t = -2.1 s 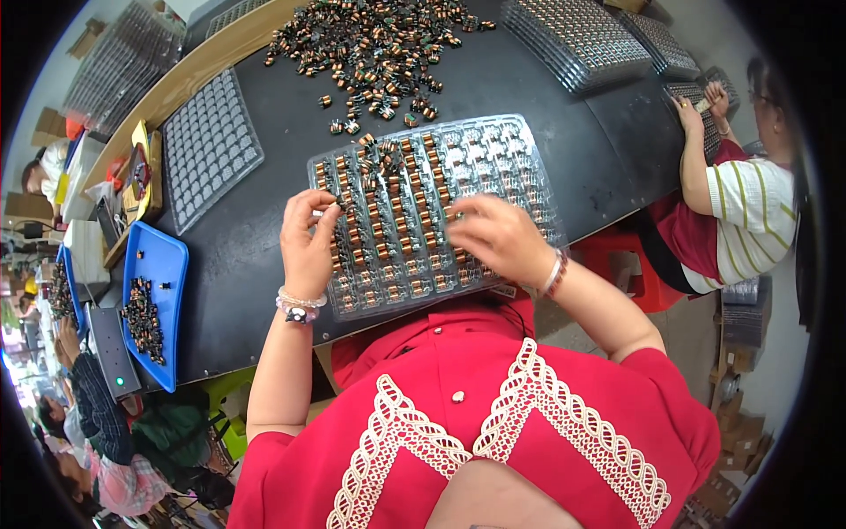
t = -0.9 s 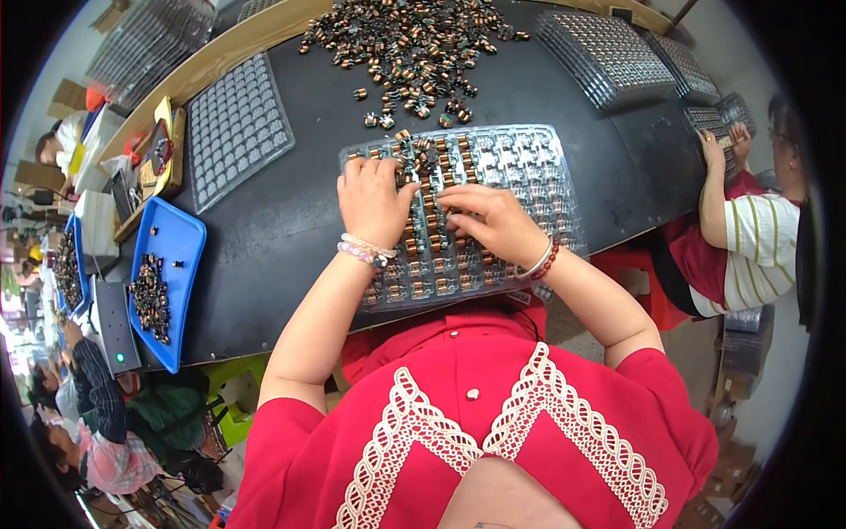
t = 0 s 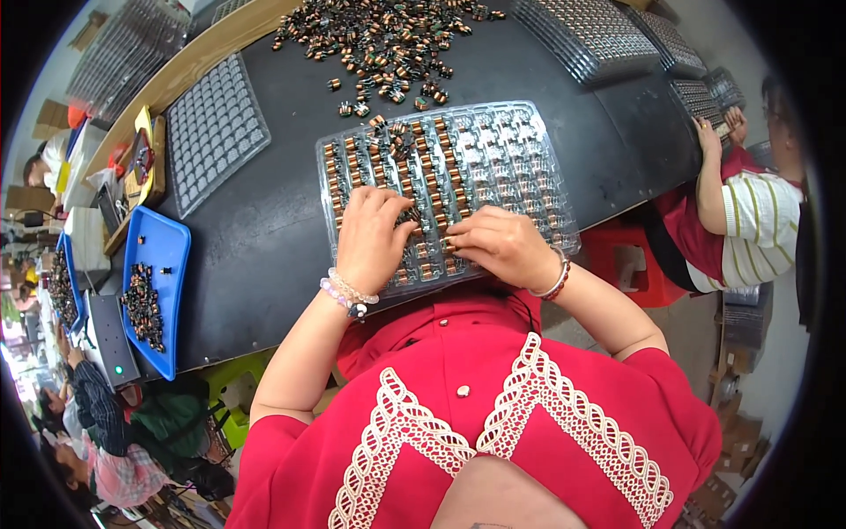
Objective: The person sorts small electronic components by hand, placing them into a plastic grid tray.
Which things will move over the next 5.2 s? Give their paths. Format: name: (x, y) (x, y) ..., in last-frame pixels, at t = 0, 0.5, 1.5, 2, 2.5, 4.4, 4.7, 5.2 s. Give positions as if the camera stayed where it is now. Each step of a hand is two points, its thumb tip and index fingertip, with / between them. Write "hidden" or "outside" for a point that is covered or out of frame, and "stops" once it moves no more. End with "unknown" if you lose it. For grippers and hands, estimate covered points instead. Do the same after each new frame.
copper coil component: (410, 216) (383, 205) (378, 257) (375, 258) hidden hidden hidden hidden
left hand: (408, 221)/(406, 204) (379, 215)/(377, 190) (370, 275)/(378, 263) (373, 271)/(380, 263) (372, 150)/(362, 132) (332, 234)/(330, 205) (349, 290)/(353, 279) (350, 317)/(367, 290)
right hand: (460, 252)/(457, 243) (458, 253)/(451, 242) (448, 202)/(434, 187) (449, 216)/(448, 209) (437, 255)/(429, 240) (424, 197)/(417, 183) (426, 192)/(415, 179) (429, 187)/(417, 174)

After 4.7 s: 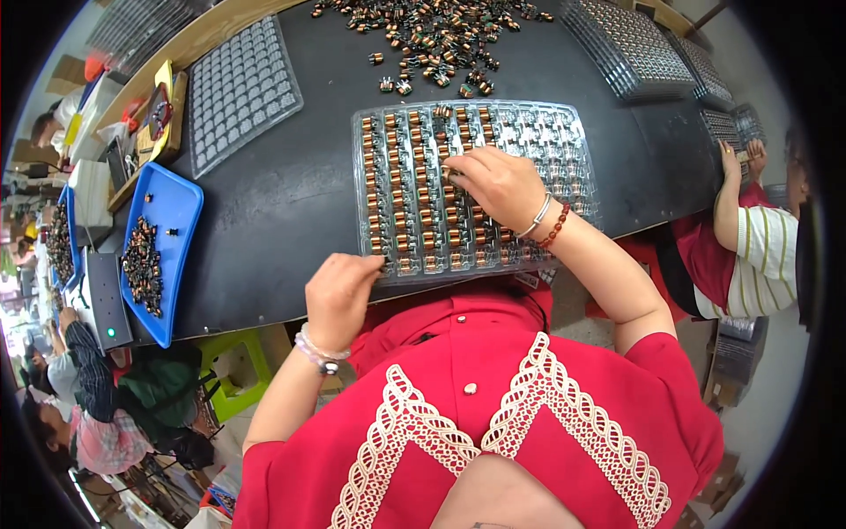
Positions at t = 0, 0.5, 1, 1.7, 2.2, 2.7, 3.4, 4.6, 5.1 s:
copper coil component: (449, 173) (458, 169) (471, 194) hidden hidden hidden hidden hidden hidden
copper coil component: (442, 112) (442, 112) (426, 118) (407, 233) (405, 261) hidden hidden hidden hidden
copper coil component: hidden hidden hidden (450, 107) (450, 107) (436, 101) (431, 201) hidden hidden
left hand: (371, 272)/(378, 260) (368, 300)/(389, 273) (431, 125)/(417, 112) (402, 239)/(403, 227) (395, 256)/(393, 251) (432, 105)/(423, 89) (412, 206)/(414, 191) (389, 89)/(378, 84) (427, 194)/(436, 174)
right hand: (462, 180)/(453, 165) (467, 176)/(456, 160) (476, 202)/(473, 189) (491, 198)/(491, 193) (491, 202)/(491, 196) (512, 243)/(510, 229) (512, 257)/(507, 246) (458, 105)/(467, 96) (491, 140)/(482, 130)

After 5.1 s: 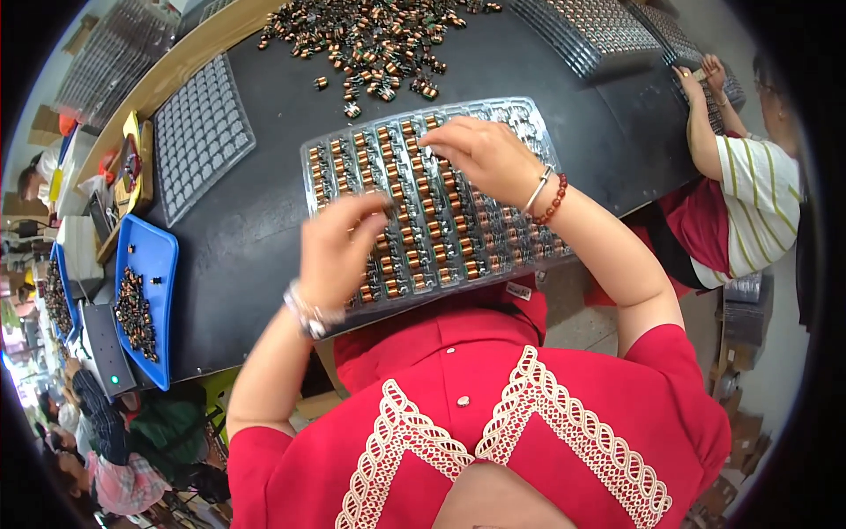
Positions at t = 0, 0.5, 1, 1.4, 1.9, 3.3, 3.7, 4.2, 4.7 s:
copper coil component: hidden hidden hidden hidden hidden (425, 93) (422, 91) (489, 98) (494, 101)
copper coil component: hidden hidden hidden hidden hidden hidden (355, 104) (395, 135) (397, 142)
left hand: (378, 219)/(385, 197) (409, 297)/(426, 281) (372, 240)/(382, 223) (348, 232)/(355, 218) (344, 227)/(351, 215) (369, 107)/(341, 113) (354, 105)/(355, 98) (400, 137)/(395, 134) (394, 137)/(390, 137)
right hand: (439, 150)/(428, 142) (451, 201)/(445, 189) (457, 199)/(462, 192) (459, 276)/(445, 264) (453, 280)/(447, 270) (445, 103)/(462, 98) (431, 99)/(437, 89) (479, 104)/(486, 94) (496, 117)/(493, 111)

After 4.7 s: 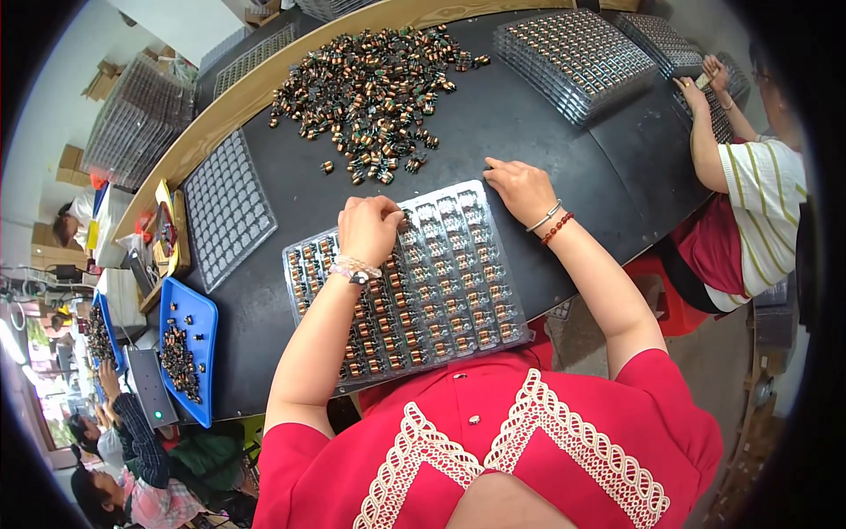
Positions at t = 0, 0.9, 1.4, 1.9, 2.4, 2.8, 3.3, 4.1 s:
copper coil component: (488, 167) (499, 168) (475, 195) (467, 196) (472, 196) (468, 198) (468, 198) hidden
copper coil component: (328, 167) (331, 171) (337, 181) (358, 184) (414, 206) (428, 212) (428, 215) hidden
left hand: (397, 216)/(394, 215) (332, 179)/(327, 170) (338, 187)/(337, 177) (352, 183)/(351, 180) (414, 207)/(408, 203) (417, 203)/(416, 203) (360, 184)/(354, 174) (440, 205)/(435, 199)
right hand: (493, 181)/(490, 175) (498, 160)/(500, 160) (474, 201)/(469, 187) (477, 205)/(473, 200) (481, 203)/(477, 201) (445, 149)/(440, 135) (437, 155)/(433, 146) (467, 187)/(457, 180)

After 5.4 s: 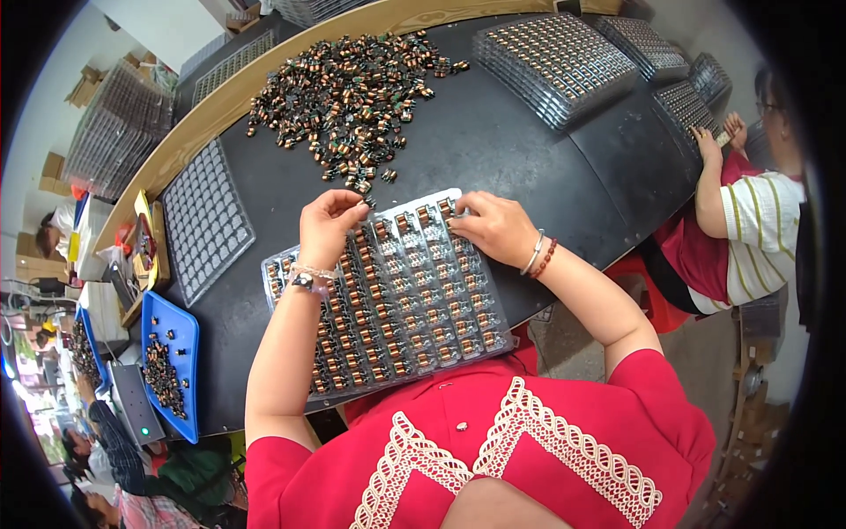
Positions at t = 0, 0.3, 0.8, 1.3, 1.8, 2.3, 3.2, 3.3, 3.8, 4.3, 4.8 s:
copper coil component: (389, 175) (390, 175) (405, 173) (443, 199) (430, 229) (431, 226) hidden hidden hidden hidden hidden
copper coil component: (368, 202) (366, 217) (387, 240) hidden hidden hidden hidden hidden hidden hidden hidden
left hand: (363, 209)/(360, 198) (359, 224)/(355, 215) (387, 241)/(381, 236) (361, 187)/(354, 176) (407, 238)/(398, 219) (412, 246)/(403, 224) (334, 161)/(329, 151) (338, 160)/(338, 150) (379, 241)/(375, 229) (391, 257)/(386, 252) (366, 189)/(356, 176)
right hand: (458, 231)/(457, 223) (400, 188)/(403, 173) (413, 174)/(404, 170) (440, 203)/(437, 198) (437, 237)/(433, 224) (434, 234)/(432, 221) (409, 151)/(404, 138) (408, 150)/(401, 139) (434, 202)/(429, 187) (436, 217)/(432, 207) (449, 226)/(446, 217)

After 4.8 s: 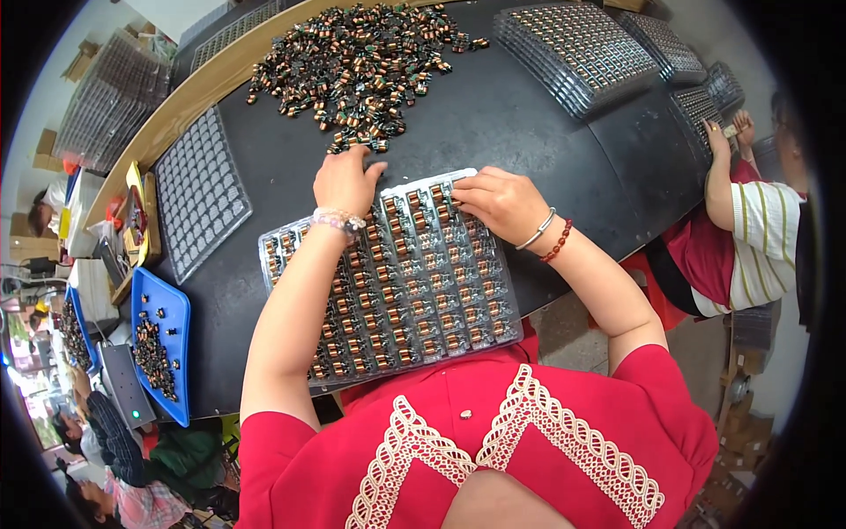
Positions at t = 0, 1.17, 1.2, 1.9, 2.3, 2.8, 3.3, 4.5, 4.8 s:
copper coil component: hidden (385, 189) (383, 190) (420, 240) hidden hidden hidden hidden hidden
copper coil component: hidden hidden hidden hidden hidden (335, 139) (359, 176) hidden hidden
left hand: (374, 163)/(364, 149) (387, 198)/(380, 187) (386, 200)/(380, 188) (425, 247)/(421, 242) (356, 164)/(353, 152) (329, 138)/(336, 142) (351, 166)/(359, 177) (368, 201)/(361, 181) (364, 161)/(326, 110)
right hand: (463, 207)/(460, 197) (422, 91)/(418, 75) (419, 87)/(416, 73) (462, 206)/(450, 190) (469, 204)/(472, 197) (457, 240)/(452, 233) (470, 244)/(456, 234) (457, 237)/(457, 230) (415, 127)/(410, 71)

